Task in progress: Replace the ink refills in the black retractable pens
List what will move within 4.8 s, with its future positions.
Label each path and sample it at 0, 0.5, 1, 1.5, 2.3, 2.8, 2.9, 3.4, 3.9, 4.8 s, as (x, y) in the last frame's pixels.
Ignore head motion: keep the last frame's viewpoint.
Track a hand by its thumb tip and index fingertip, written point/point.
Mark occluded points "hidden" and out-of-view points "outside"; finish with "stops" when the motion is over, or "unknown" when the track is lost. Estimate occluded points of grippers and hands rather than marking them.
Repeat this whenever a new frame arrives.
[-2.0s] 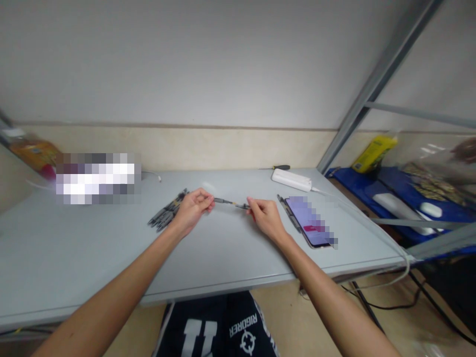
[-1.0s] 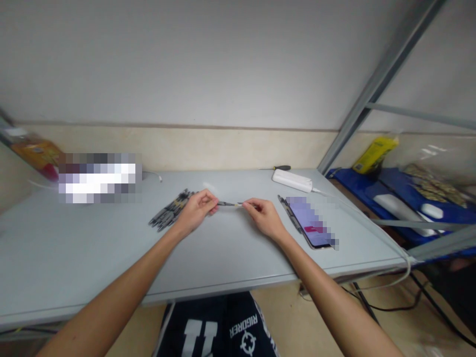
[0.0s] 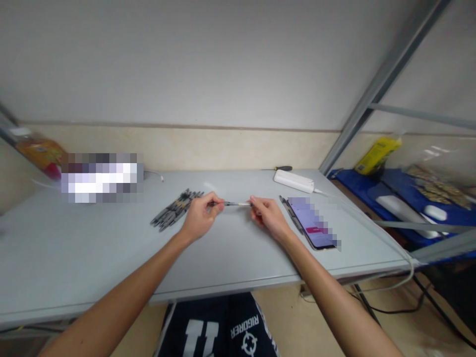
right hand: (250, 197)/(246, 208) (248, 200)/(252, 214) (248, 201)/(247, 197) (248, 202)/(249, 210) (248, 201)/(250, 212) (248, 202)/(248, 192) (249, 202)/(248, 197) (248, 202)/(248, 203) (249, 201)/(249, 206) (251, 199)/(251, 198)

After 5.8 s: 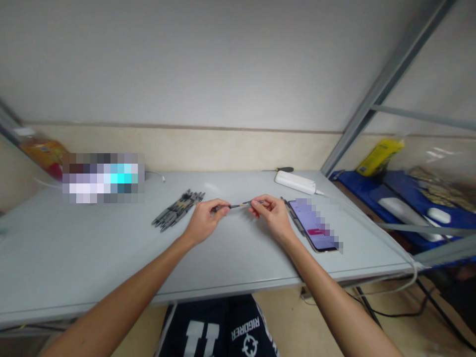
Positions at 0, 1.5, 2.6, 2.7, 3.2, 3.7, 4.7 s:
right hand: (252, 202)/(252, 204) (253, 199)/(254, 207) (251, 200)/(256, 218) (251, 200)/(250, 210) stops

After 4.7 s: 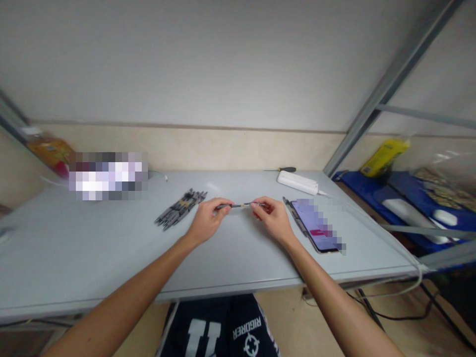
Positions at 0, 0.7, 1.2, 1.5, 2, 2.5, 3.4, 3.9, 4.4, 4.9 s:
black retractable pen: (242, 205) (242, 205) (242, 205) (242, 205) (241, 206) (241, 205) (245, 202) (263, 197) (260, 192) (259, 194)
left hand: (229, 207)/(234, 206) (229, 207)/(234, 205) (230, 207)/(234, 205) (230, 207)/(234, 206) (230, 207)/(235, 206) (230, 207)/(235, 206) (236, 211)/(240, 206) (223, 201)/(225, 204) (214, 201)/(212, 197) (206, 202)/(205, 195)
right hand: (251, 204)/(251, 207) (250, 204)/(250, 206) (250, 205)/(250, 206) (250, 205)/(250, 206) (250, 204)/(250, 207) (251, 204)/(250, 206) (259, 190)/(257, 193) (274, 167)/(277, 180) (275, 160)/(275, 176) (272, 164)/(276, 178)

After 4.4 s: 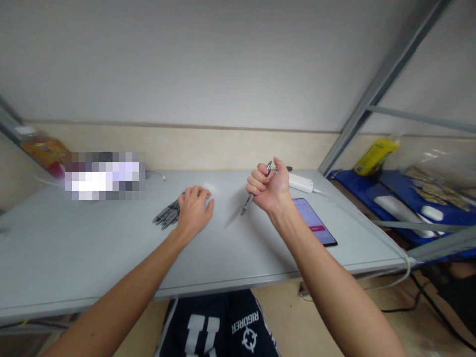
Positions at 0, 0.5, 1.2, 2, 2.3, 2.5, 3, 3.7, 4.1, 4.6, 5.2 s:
black retractable pen: (257, 189) (255, 192) (260, 192) (266, 212) (265, 199) (265, 198) (268, 197) (272, 202) (275, 208) stops
black retractable pen: hidden hidden hidden hidden hidden hidden hidden (213, 199) (225, 207) (232, 205) (239, 217)
left hand: (212, 200)/(210, 196) (204, 201)/(203, 194) (199, 203)/(201, 195) (193, 203)/(201, 195) (195, 202)/(203, 194) (197, 202)/(204, 194) (200, 201)/(206, 194) (219, 201)/(220, 195) (232, 211)/(229, 204) (224, 206)/(227, 202) (238, 219)/(233, 217)
right hand: (271, 159)/(271, 174) (268, 163)/(272, 176) (271, 162)/(269, 176) (259, 202)/(262, 200) (263, 201)/(267, 199) (263, 200)/(267, 198) (267, 199)/(271, 197) (255, 198)/(256, 190) (231, 207)/(227, 207) (241, 209)/(239, 214) (235, 219)/(244, 224)

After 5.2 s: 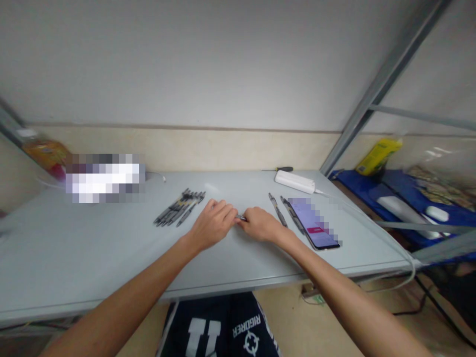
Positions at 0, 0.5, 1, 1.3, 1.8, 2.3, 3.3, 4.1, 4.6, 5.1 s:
black retractable pen: (239, 218) (236, 215) (235, 213) (240, 216) (232, 213) (225, 212) (234, 207) (228, 201) (232, 198) (233, 200)
left hand: (238, 220)/(233, 219) (233, 217)/(229, 223) (232, 216)/(229, 223) (235, 220)/(238, 214) (223, 215)/(226, 217) (217, 216)/(219, 221) (230, 208)/(228, 219) (222, 198)/(222, 199) (220, 194)/(219, 199) (220, 194)/(219, 199)
right hand: (236, 220)/(244, 226) (240, 215)/(240, 219) (239, 211)/(242, 218) (238, 221)/(240, 228) (232, 216)/(236, 216) (229, 210)/(230, 216) (236, 202)/(241, 208) (235, 200)/(240, 207) (245, 194)/(245, 209) (247, 197)/(246, 207)

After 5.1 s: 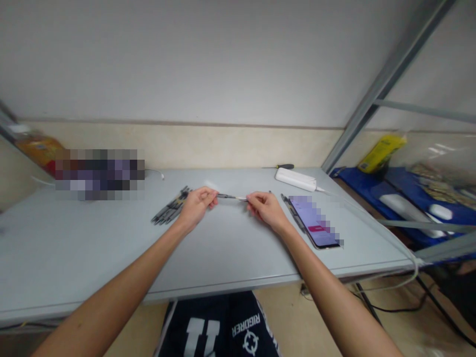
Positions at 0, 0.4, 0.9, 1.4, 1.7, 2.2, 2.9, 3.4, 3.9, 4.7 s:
left hand: (219, 192)/(218, 197) (218, 191)/(217, 196) (212, 187)/(209, 205) (204, 183)/(202, 204) (200, 182)/(199, 202) (200, 183)/(199, 203) (198, 182)/(198, 202) (199, 183)/(198, 202) (200, 183)/(199, 203) (213, 189)/(209, 204)
right hand: (246, 195)/(246, 205) (246, 199)/(245, 197) (246, 201)/(243, 195) (251, 196)/(248, 190) (258, 192)/(256, 188) (255, 195)/(253, 189) (257, 193)/(255, 189) (256, 194)/(255, 188) (255, 194)/(254, 189) (245, 198)/(245, 205)

